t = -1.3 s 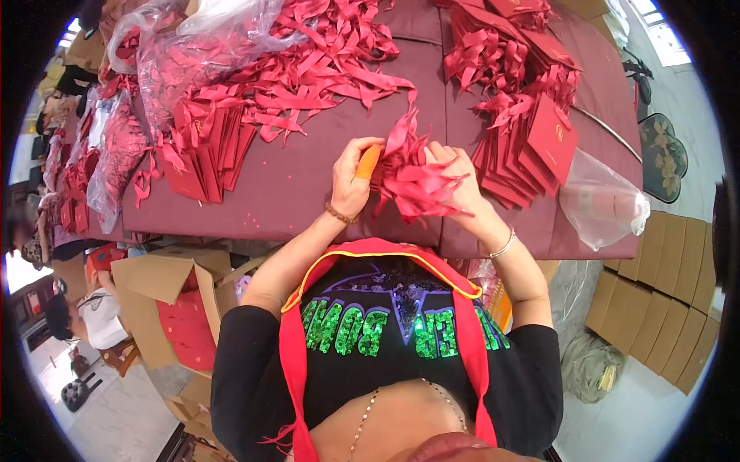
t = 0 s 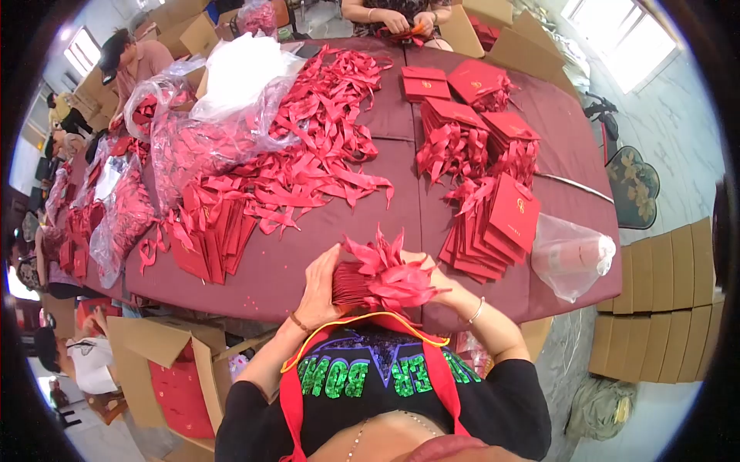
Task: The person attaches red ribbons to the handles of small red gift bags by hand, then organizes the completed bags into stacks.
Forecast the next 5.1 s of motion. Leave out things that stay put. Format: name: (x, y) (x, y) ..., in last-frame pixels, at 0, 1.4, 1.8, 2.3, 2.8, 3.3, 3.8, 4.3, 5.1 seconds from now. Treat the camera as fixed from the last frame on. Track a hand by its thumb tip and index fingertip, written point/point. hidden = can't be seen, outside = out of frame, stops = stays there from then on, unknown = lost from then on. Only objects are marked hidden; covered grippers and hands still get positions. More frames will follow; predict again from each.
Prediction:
stack of red gift bags with ribbon handles: (370, 283) (356, 297) (361, 289) (354, 284) (360, 294) (356, 292) (292, 278) (274, 282) (271, 279)
left hand: (362, 304)/(331, 246) (356, 310)/(346, 285) (363, 301)/(354, 275) (344, 282)/(348, 269) (348, 299)/(347, 276) (350, 297)/(344, 269) (284, 272)/(289, 257) (269, 273)/(273, 260) (182, 246)/(163, 230)
right hand: (401, 267)/(377, 254) (372, 265)/(375, 265) (364, 250)/(360, 249) (413, 226)/(419, 220) (389, 269)/(384, 242) (349, 263)/(347, 252) (333, 214)/(345, 200) (303, 298)/(302, 267) (294, 303)/(299, 266)

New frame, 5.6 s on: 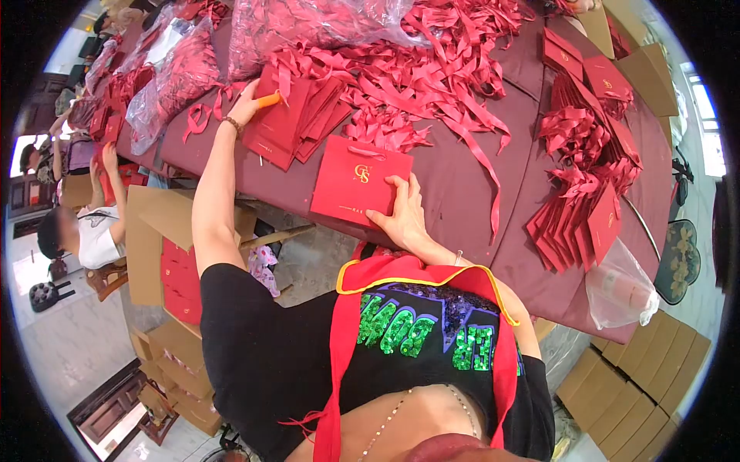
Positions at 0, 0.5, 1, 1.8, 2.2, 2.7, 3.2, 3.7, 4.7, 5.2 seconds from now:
stack of red gift bags with ribbon handles: (360, 182) (359, 183) (357, 182) (323, 174) (324, 156) stops
stack of red gift bags with ribbon handles: (293, 115) (303, 114) (284, 114) (364, 86) (499, 201) (472, 229) (481, 213) (476, 203) (479, 204) (466, 206)
loose red satin ribbon: (490, 173) (490, 173) (490, 173) (490, 173) (478, 161) (462, 147) (509, 120) stops
left hand: (274, 98)/(267, 79) (294, 103)/(297, 106) (264, 112)/(258, 91) (336, 87)/(326, 47) (470, 200)/(485, 160) (437, 222)/(478, 205) (440, 211)/(482, 176) (434, 221)/(488, 166) (448, 245)/(497, 193) (445, 239)/(487, 187)
right hand: (370, 215)/(391, 178) (369, 214)/(391, 177) (368, 212)/(387, 176) (374, 205)/(379, 171) (532, 205)/(513, 188) (502, 156)/(500, 149) (488, 267)/(518, 204) (492, 244)/(524, 215) (490, 229)/(523, 189) (493, 222)/(494, 180)

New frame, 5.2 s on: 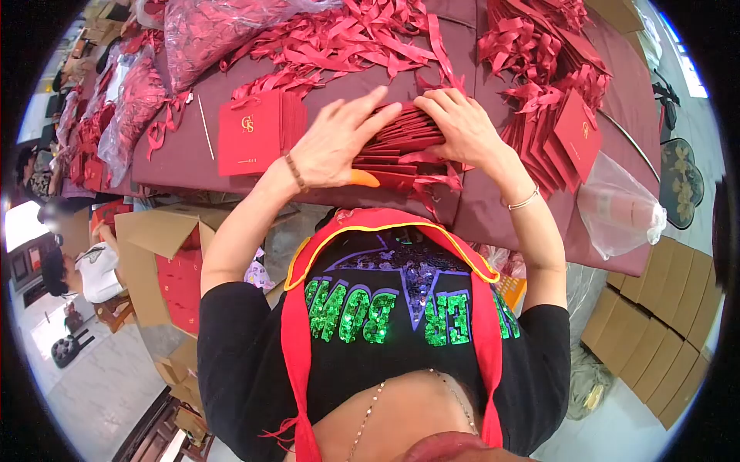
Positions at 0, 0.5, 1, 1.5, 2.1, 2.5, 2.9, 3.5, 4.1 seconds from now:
stack of red gift bags with ribbon handles: (402, 141) (393, 141) (382, 139) (379, 137) (392, 136) (404, 133) (405, 135) (411, 138) (419, 135)
left hand: (375, 176)/(396, 105) (355, 194)/(339, 153) (347, 184)/(354, 171) (348, 192)/(348, 179) (350, 209)/(364, 193) (389, 168)/(393, 149) (397, 169)/(394, 140) (402, 166)/(407, 144) (405, 169)/(411, 133)
right hand: (434, 149)/(419, 103) (430, 141)/(417, 94) (430, 138)/(418, 90) (431, 140)/(417, 90) (427, 138)/(415, 86) (426, 140)/(419, 90) (414, 128)/(418, 88) (424, 116)/(419, 90) (424, 92)/(420, 79)

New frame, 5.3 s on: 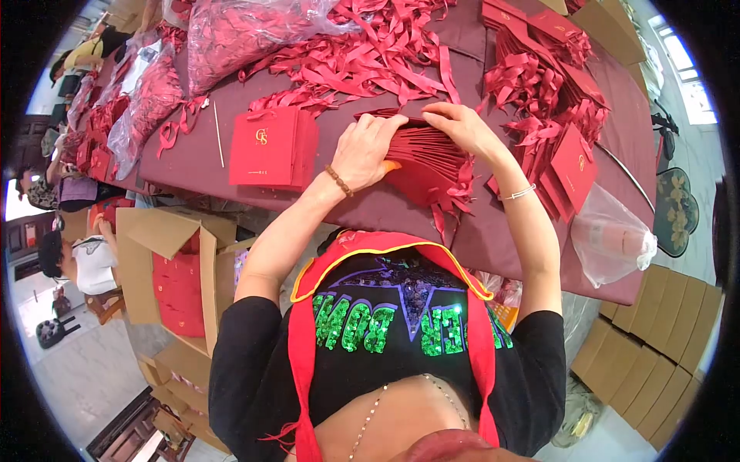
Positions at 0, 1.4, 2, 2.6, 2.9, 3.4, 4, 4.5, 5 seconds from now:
stack of red gift bags with ribbon handles: (422, 156) (419, 155) (407, 157) (412, 161) (415, 171) (422, 186) (425, 157) (434, 164) (430, 164)
left hand: (395, 165)/(403, 126) (396, 160)/(395, 110) (383, 160)/(379, 92) (365, 107)/(383, 89) (373, 120)/(397, 121) (396, 192)/(395, 149) (392, 127)/(393, 106) (409, 180)/(428, 132) (407, 177)/(420, 140)
right hand: (426, 116)/(426, 112) (443, 163)/(446, 111) (430, 192)/(457, 128) (432, 194)/(465, 129) (433, 196)/(459, 140) (433, 222)/(459, 159) (430, 185)/(464, 131) (453, 176)/(464, 131) (422, 181)/(448, 130)

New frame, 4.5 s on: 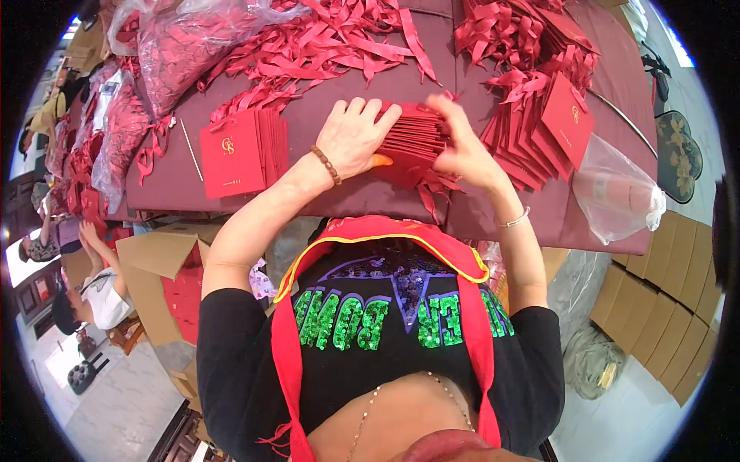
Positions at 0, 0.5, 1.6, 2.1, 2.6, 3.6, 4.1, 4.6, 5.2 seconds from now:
stack of red gift bags with ribbon handles: (408, 141) (404, 141) (409, 146) (408, 166) (394, 174) (407, 137) (398, 136) (387, 142) (389, 144)
left hand: (385, 161)/(396, 107) (383, 158)/(389, 117) (389, 152)/(387, 120) (397, 174)/(381, 136) (387, 185)/(372, 144) (382, 155)/(380, 126) (382, 160)/(383, 123) (302, 112)/(348, 98) (328, 103)/(362, 89)
right hand: (431, 150)/(435, 98) (398, 161)/(418, 100) (416, 157)/(437, 133) (451, 197)/(440, 161) (463, 181)/(423, 177) (457, 137)/(473, 103) (396, 161)/(401, 108) (402, 169)/(418, 118) (401, 158)/(423, 129)

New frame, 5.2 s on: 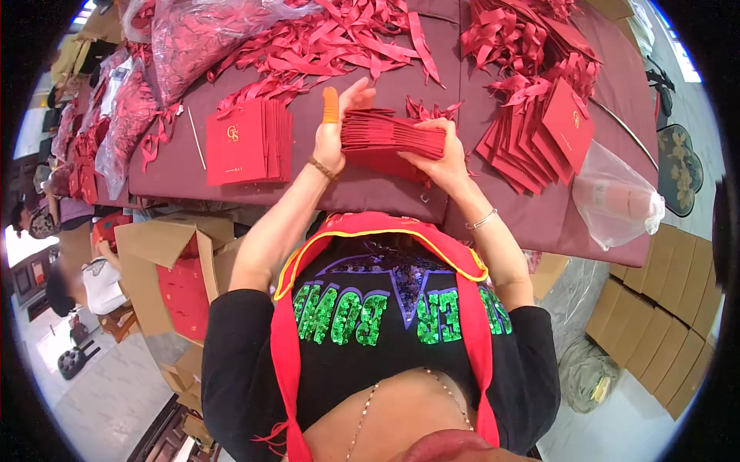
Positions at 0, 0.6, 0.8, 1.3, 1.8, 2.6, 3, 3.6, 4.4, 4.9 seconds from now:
stack of red gift bags with ribbon handles: (391, 139) (414, 144) (417, 147) (424, 165) (409, 163) (184, 110) (201, 110) (212, 102) (203, 97) (207, 99)
left hand: (334, 95)/(367, 84) (391, 153)/(402, 123) (388, 148)/(390, 123) (402, 180)/(397, 145) (385, 182)/(380, 142) (177, 115)/(176, 109) (194, 110)/(194, 107) (193, 106)/(185, 99) (182, 82)/(170, 78) (491, 122)/(483, 112)
right hand: (403, 154)/(425, 125) (405, 160)/(422, 128) (420, 184)/(453, 160) (427, 194)/(423, 168) (439, 185)/(434, 157) (418, 160)/(421, 146) (421, 154)/(422, 144) (419, 153)/(421, 146) (588, 166)/(592, 160) (557, 140)/(568, 134)

